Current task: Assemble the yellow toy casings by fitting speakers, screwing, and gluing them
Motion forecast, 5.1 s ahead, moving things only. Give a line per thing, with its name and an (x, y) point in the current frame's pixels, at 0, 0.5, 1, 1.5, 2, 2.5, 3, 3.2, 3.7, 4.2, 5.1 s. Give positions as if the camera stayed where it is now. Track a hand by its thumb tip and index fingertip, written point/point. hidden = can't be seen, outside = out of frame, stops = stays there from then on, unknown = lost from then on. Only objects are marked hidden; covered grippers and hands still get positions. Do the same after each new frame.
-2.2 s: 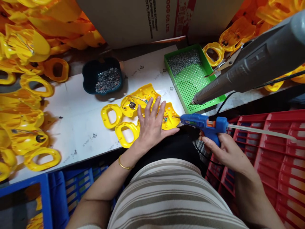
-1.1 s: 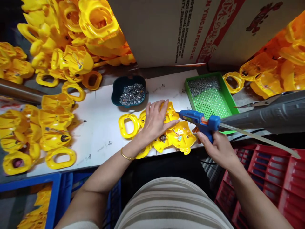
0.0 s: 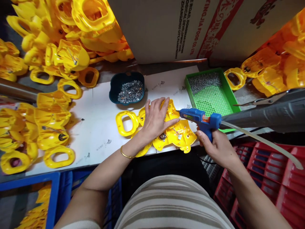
blue hot glue gun: (201, 120) (202, 120) (302, 184) (280, 129) (262, 124) (265, 135) stops
yellow toy casing: (169, 136) (169, 136) (169, 136) (169, 136) (169, 136) (165, 139) (161, 146) (162, 146) (169, 146) (169, 146) (165, 144)
left hand: (179, 120)/(171, 100) (178, 120)/(170, 99) (174, 116)/(169, 97) (176, 116)/(174, 95) (173, 116)/(166, 97) (162, 148)/(154, 130) (163, 153)/(154, 138) (162, 153)/(153, 138) (180, 143)/(182, 138) (188, 144)/(187, 140) (186, 141)/(184, 142)
right hand: (197, 132)/(201, 140) (197, 133)/(201, 140) (276, 191)/(246, 167) (277, 133)/(263, 134) (268, 131)/(272, 129) (192, 141)/(188, 137) (159, 133)/(164, 131) (170, 133)/(170, 133) (196, 142)/(194, 138) (193, 141)/(192, 143) (194, 147)/(186, 136)

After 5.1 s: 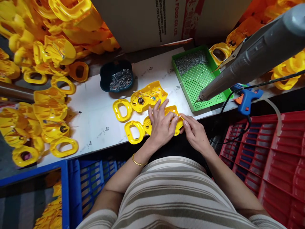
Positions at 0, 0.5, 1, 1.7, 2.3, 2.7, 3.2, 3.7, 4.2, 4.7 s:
yellow toy casing: (157, 123) (157, 124) (152, 127) (153, 128) (153, 135) (147, 128) stops
left hand: (176, 118)/(175, 120) (176, 120)/(175, 122) (170, 124)/(171, 126) (170, 125)/(170, 127) (168, 130)/(170, 122) (157, 118)/(157, 109) (136, 110)/(134, 102) (148, 91)/(153, 90) (157, 91)/(158, 94) (160, 93)/(160, 96)
right hand: (183, 122)/(177, 115) (181, 122)/(176, 115) (171, 122)/(167, 119) (171, 124)/(168, 118) (168, 129)/(165, 121) (163, 113)/(161, 108) (134, 91)/(136, 93) (158, 86)/(160, 86) (166, 87)/(163, 83) (164, 91)/(162, 89)

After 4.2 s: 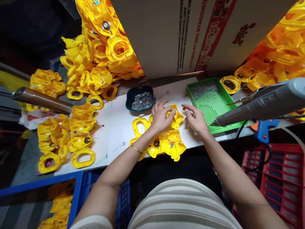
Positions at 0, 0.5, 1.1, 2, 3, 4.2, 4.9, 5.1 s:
yellow toy casing: (161, 145) (161, 145) (161, 145) (155, 152) (208, 170) hidden hidden hidden
yellow toy casing: (161, 122) (160, 121) (158, 122) (155, 138) (215, 162) hidden hidden hidden
left hand: (174, 112)/(174, 114) (177, 114)/(176, 116) (175, 112)/(174, 114) (175, 138)/(170, 122) (198, 170)/(191, 165) (233, 179)/(231, 166) (98, 146)/(96, 140) (96, 146)/(77, 141)
right hand: (183, 109)/(180, 106) (180, 113)/(178, 110) (173, 110)/(171, 112) (171, 134)/(166, 123) (274, 175)/(245, 149) unknown

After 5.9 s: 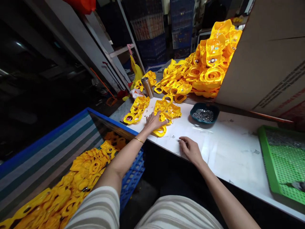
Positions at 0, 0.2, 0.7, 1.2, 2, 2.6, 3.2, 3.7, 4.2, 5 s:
yellow toy casing: (165, 119) (174, 130) (207, 150) (238, 161) (237, 159) (240, 159) (242, 159) (236, 159) (236, 159) (230, 157)
yellow toy casing: (160, 109) (165, 121) (189, 141) (206, 145) (209, 143) stops
small round speaker: hidden hidden hidden (240, 164) (238, 161) (240, 159) (243, 157) (235, 157) stops
left hand: (168, 121)/(160, 111) (172, 131)/(164, 120) (191, 153)/(186, 140) (207, 151)/(205, 142) (237, 169)/(236, 165) (241, 162)/(241, 160) (243, 154)/(240, 153) (231, 160)/(229, 146) (228, 158)/(231, 143) (224, 156)/(230, 140)
right hand: (181, 141)/(178, 139) (174, 143)/(177, 135) (204, 168)/(205, 155) (246, 177)/(245, 163) (246, 159)/(244, 156) (247, 157)/(243, 155) (243, 161)/(241, 155) (234, 159)/(234, 156) (233, 159)/(231, 155) (259, 165)/(256, 155)

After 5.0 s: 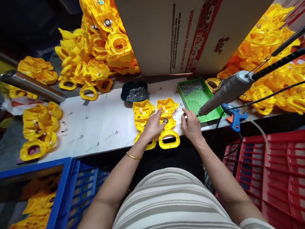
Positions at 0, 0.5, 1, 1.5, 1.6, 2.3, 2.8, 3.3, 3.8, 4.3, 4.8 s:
left hand: (164, 123)/(163, 109) (164, 122)/(164, 108) (171, 131)/(169, 127) (168, 129)/(169, 129) (167, 130)/(169, 130) (172, 148)/(170, 143) (173, 146)/(172, 142) (155, 117)/(152, 114) (139, 130)/(137, 124) (144, 125)/(145, 124) (140, 122)/(140, 124)
right hand: (181, 116)/(179, 110) (177, 117)/(175, 116) (171, 124)/(172, 127) (169, 130)/(169, 128) (171, 128)/(172, 126) (170, 126)/(169, 126) (171, 135)/(168, 127) (178, 122)/(174, 116) (151, 129)/(149, 127) (150, 125)/(150, 124) (145, 127)/(144, 124)

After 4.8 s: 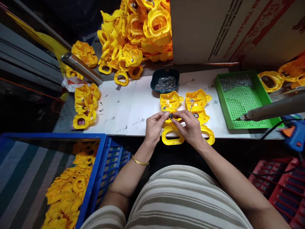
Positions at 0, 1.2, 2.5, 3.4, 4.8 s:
left hand: (170, 113)/(169, 115) (167, 122)/(164, 106) (168, 122)/(158, 103) (172, 118)/(171, 117) (173, 120)/(175, 118)
right hand: (174, 120)/(172, 116) (171, 117)/(172, 117) (184, 121)/(182, 121) (183, 124)/(184, 125) (176, 119)/(178, 118)

